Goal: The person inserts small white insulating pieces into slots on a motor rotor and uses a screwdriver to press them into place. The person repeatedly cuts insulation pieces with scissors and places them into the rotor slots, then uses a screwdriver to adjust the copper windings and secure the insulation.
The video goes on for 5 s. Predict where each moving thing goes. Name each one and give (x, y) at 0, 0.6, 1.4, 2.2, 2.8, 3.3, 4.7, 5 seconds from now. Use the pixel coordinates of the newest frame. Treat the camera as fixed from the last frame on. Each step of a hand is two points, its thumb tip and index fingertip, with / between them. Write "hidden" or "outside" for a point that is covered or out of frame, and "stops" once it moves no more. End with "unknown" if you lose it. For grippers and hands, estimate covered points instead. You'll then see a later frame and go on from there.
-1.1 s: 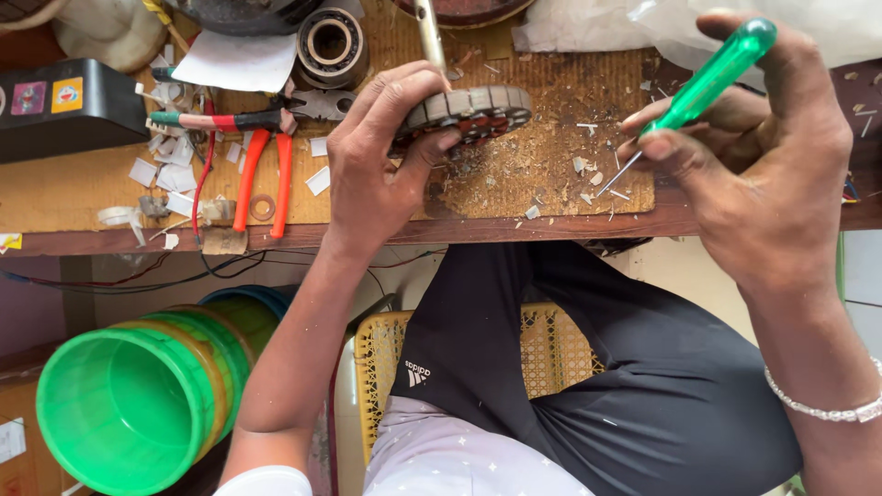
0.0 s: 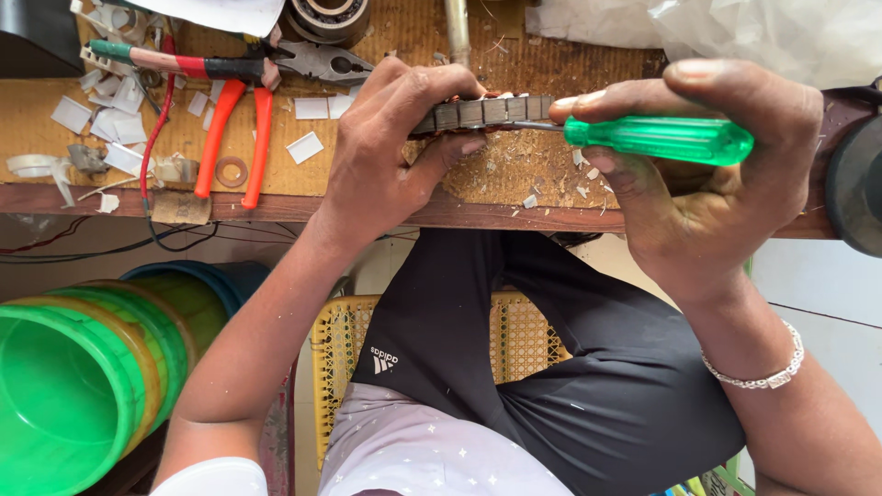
motor rotor with copper windings and shaft: (480, 113) (492, 112) (485, 105) (495, 103) (486, 162) (486, 159) (529, 149) (518, 145)
green-handled screwdriver: (627, 135) (600, 166) (629, 139) (629, 149) (704, 214) (657, 224) (737, 195) (740, 205)
left hand: (481, 143)/(470, 88) (494, 140)/(492, 86) (484, 127)/(485, 68) (493, 132)/(489, 75) (478, 212)/(484, 186) (477, 207)/(479, 168) (497, 176)/(527, 116) (508, 177)/(516, 111)
right hand: (589, 142)/(693, 93) (556, 148)/(599, 146) (595, 133)/(650, 110) (595, 148)/(640, 119) (679, 215)/(707, 174) (626, 221)/(659, 185) (699, 199)/(747, 158) (698, 204)/(753, 159)

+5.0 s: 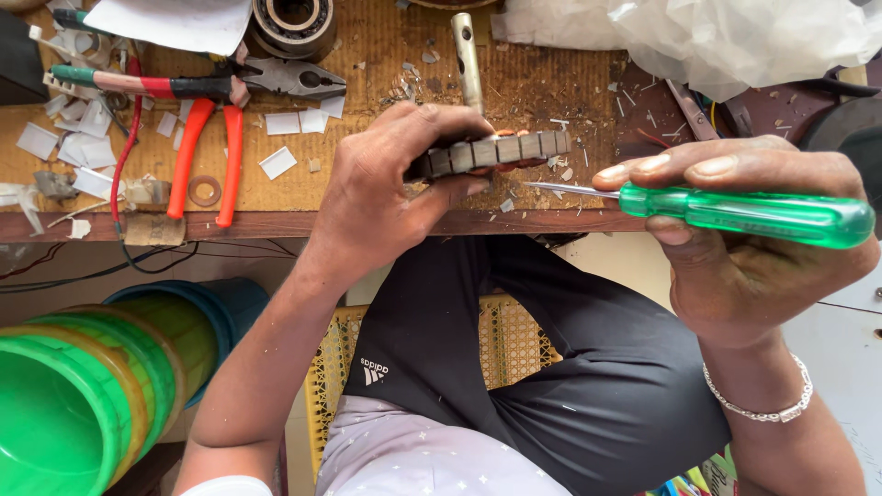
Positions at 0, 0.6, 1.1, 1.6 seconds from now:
green-handled screwdriver: (703, 208) (675, 203) (633, 200) (621, 198)
right hand: (664, 209)/(713, 162) (639, 201)/(685, 150) (593, 191)/(635, 153) (577, 190)/(610, 159)

